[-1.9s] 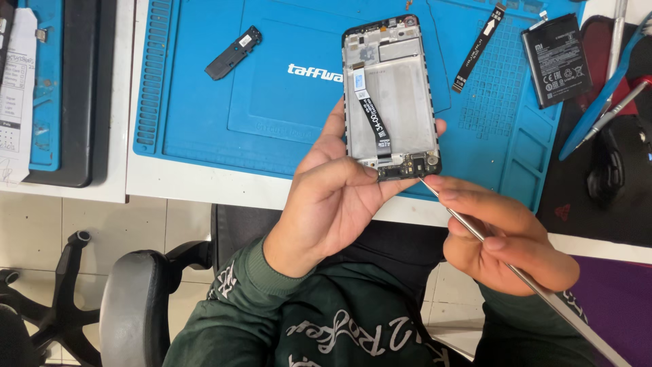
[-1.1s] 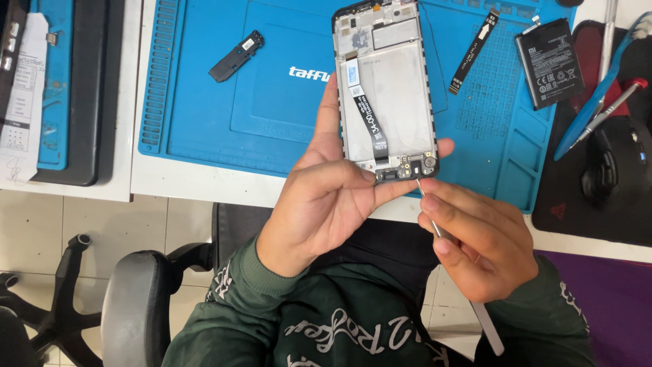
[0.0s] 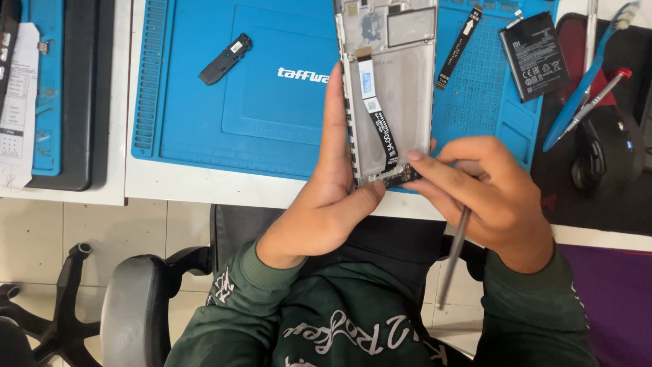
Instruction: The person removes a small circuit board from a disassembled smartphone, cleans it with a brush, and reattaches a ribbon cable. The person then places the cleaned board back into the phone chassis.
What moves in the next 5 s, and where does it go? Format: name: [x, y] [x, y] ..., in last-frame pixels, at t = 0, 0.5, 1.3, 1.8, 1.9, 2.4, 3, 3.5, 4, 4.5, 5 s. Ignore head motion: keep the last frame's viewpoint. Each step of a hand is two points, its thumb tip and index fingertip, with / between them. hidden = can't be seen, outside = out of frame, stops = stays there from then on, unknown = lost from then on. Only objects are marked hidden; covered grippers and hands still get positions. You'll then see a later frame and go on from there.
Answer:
smartphone chassis: [387, 87] [384, 86] [409, 91] [387, 88] [388, 87] [380, 84] [371, 85] [406, 90] [397, 91] [389, 87] [394, 79]
metal tweezers: [464, 222] [446, 225] [557, 160] [548, 211] [549, 200] [545, 147] [516, 190] [471, 167] [463, 179] [454, 177] [436, 188]
small circuit board: [399, 175] [396, 174] [411, 189] [407, 185] [408, 187] [404, 181] [406, 172] [405, 181] [401, 184] [400, 181] [390, 184]
left hand: [372, 189]/[334, 75] [370, 186]/[338, 72] [371, 201]/[349, 93] [360, 204]/[328, 87] [369, 199]/[329, 77] [371, 200]/[319, 76] [383, 187]/[307, 84] [388, 197]/[348, 84] [384, 198]/[332, 85] [384, 197]/[324, 89] [361, 171]/[342, 84]
right hand: [409, 188]/[416, 152] [410, 184]/[417, 162] [511, 162]/[543, 144] [496, 189]/[535, 182] [504, 184]/[543, 174] [496, 156]/[505, 150] [453, 172]/[451, 146] [423, 186]/[425, 169] [419, 186]/[426, 173] [420, 176]/[430, 175] [404, 198]/[409, 174]

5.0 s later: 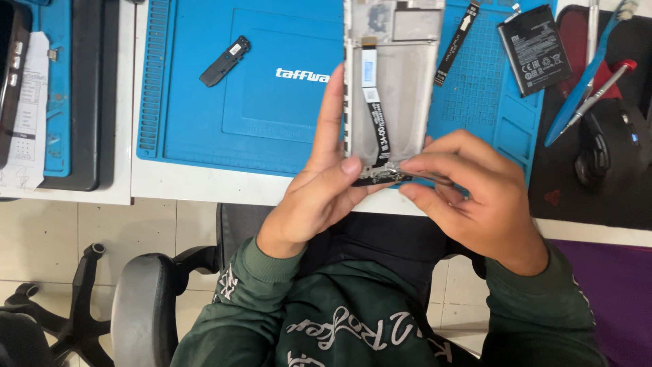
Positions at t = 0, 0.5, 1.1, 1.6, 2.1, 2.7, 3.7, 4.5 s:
smartphone chassis: [391, 71] [418, 85] [393, 85] [402, 90] [403, 92] [402, 95] [352, 99] [374, 92]
metal tweezers: [438, 178] [436, 167] [426, 172] [416, 173] [411, 180] [434, 180] [509, 139] [535, 122]
small circuit board: [391, 175] [393, 175] [388, 174] [392, 176] [396, 172] [406, 168] [452, 175] [447, 162]
left hand: [360, 163]/[342, 78] [378, 155]/[366, 92] [368, 147]/[350, 80] [374, 151]/[361, 81] [371, 154]/[362, 84] [372, 153]/[362, 83] [333, 140]/[309, 88] [438, 163]/[431, 123]
right hand: [406, 190]/[411, 165] [406, 169]/[415, 163] [399, 178]/[406, 164] [408, 187]/[406, 163] [408, 191]/[410, 163] [420, 180]/[425, 156] [482, 176]/[467, 165] [520, 146]/[499, 127]

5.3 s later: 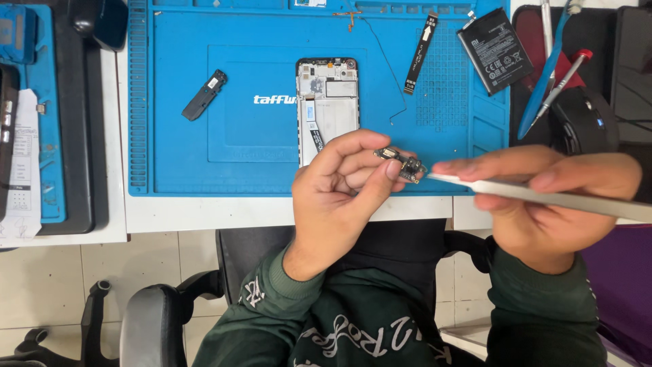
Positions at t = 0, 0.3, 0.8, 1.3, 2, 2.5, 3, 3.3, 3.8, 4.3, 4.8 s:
metal tweezers: [550, 199] [533, 205] [531, 206] [524, 227] [522, 204] [535, 142] [530, 150] [501, 194] [501, 202] [468, 233] [501, 176]
small circuit board: [401, 163] [400, 168] [400, 169] [398, 171] [398, 167] [414, 173] [389, 161] [401, 159] [401, 162] [396, 157] [400, 165]
square black rubber cover: hidden hidden hidden hidden [416, 160] [422, 133] [423, 104] stops
left hand: [388, 171]/[383, 139] [388, 172]/[384, 143] [386, 172]/[384, 147] [383, 167]/[387, 146] [384, 169]/[384, 149] [390, 187]/[398, 181] [378, 168]/[378, 134] [391, 175]/[391, 131] [394, 178]/[391, 134] [389, 175]/[385, 130] [392, 175]/[390, 147]
right hand: [486, 186]/[543, 168] [467, 197]/[512, 175] [466, 198]/[507, 177] [454, 219]/[477, 190] [470, 182]/[509, 162] [481, 132]/[516, 124] [469, 125]/[504, 119] [450, 185]/[480, 163] [443, 185]/[473, 170] [422, 202]/[446, 197] [441, 160]/[469, 144]

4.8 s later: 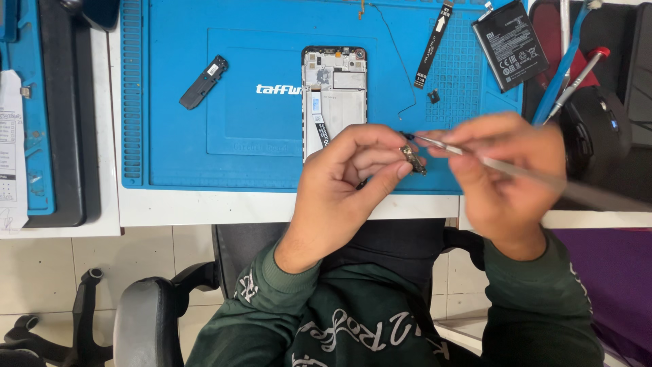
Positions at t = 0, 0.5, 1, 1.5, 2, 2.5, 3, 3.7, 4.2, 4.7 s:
metal tweezers: [530, 175] [553, 118] [487, 113] stops
small circuit board: [413, 159] [354, 125] [381, 125] [400, 214] [403, 179] [411, 186] [412, 196] [414, 201] [412, 210] [419, 193]
blue toothbrush: [564, 67] [564, 67] [564, 67] [620, 13] [563, 188] [538, 191] [556, 194] [546, 200] [533, 204] [515, 210]
oval black rubber gasket: [407, 136] [423, 120] stops
left hand: [404, 170]/[403, 140] [351, 137]/[337, 107] [382, 152]/[370, 87] [375, 249]/[419, 173] [404, 208]/[416, 144] [411, 207]/[430, 156] [398, 215]/[431, 163] [400, 228]/[427, 157] [398, 229]/[433, 172] [400, 225]/[424, 165]
right hand: [458, 155]/[488, 138] [479, 112]/[499, 100] [473, 130]/[498, 100] [588, 74]/[642, 31] [590, 157]/[596, 161] [592, 184]/[562, 183] [591, 191]/[581, 192] [610, 187]/[580, 189] [571, 189]/[550, 191] [567, 184]/[544, 186]

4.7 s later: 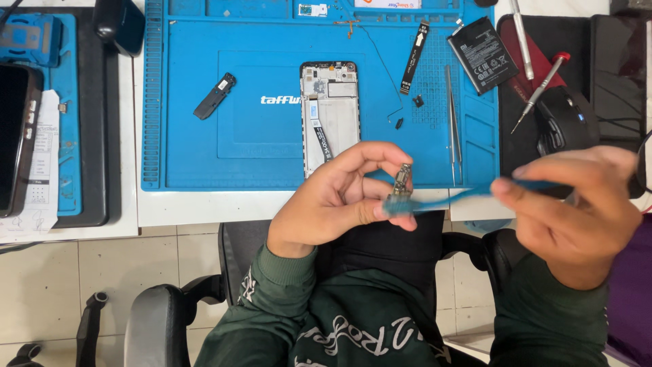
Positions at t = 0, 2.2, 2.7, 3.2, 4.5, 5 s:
small circuit board: [401, 183] [352, 138] [355, 149] [374, 159] [406, 192] [407, 206]
blue toothbrush: [481, 191] hidden hidden outside [493, 181] [485, 186]
left hand: [388, 211]/[403, 161] [355, 153]/[346, 109] [353, 164]/[348, 124] [374, 186]/[373, 135] [402, 214]/[412, 167] [398, 213]/[418, 171]

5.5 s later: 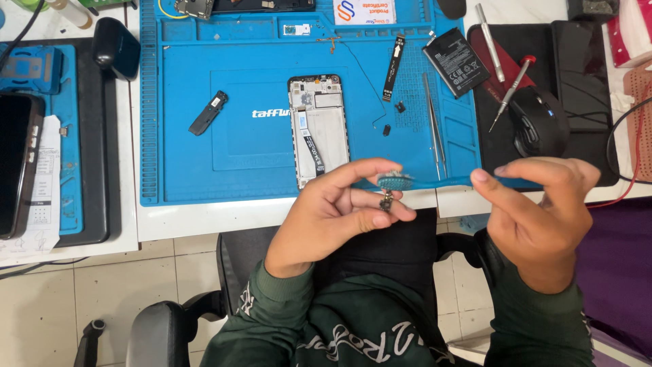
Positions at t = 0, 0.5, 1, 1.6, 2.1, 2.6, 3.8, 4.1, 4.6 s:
blue toothbrush: [465, 180] [484, 164] [471, 181] [488, 197] [487, 192] [482, 186] [478, 190] [475, 192] [490, 191]
left hand: [385, 217]/[397, 164] [379, 217]/[383, 165] [388, 220]/[392, 173] [392, 227]/[394, 173] [396, 223]/[398, 176] stops
right hand: [498, 180]/[476, 181] [514, 167]/[500, 162] [491, 177]/[475, 174] [533, 191]/[511, 190] [523, 191]/[504, 192] [508, 190]/[492, 190] [503, 191]/[488, 194] [503, 195]/[488, 198] [516, 196]/[500, 195]

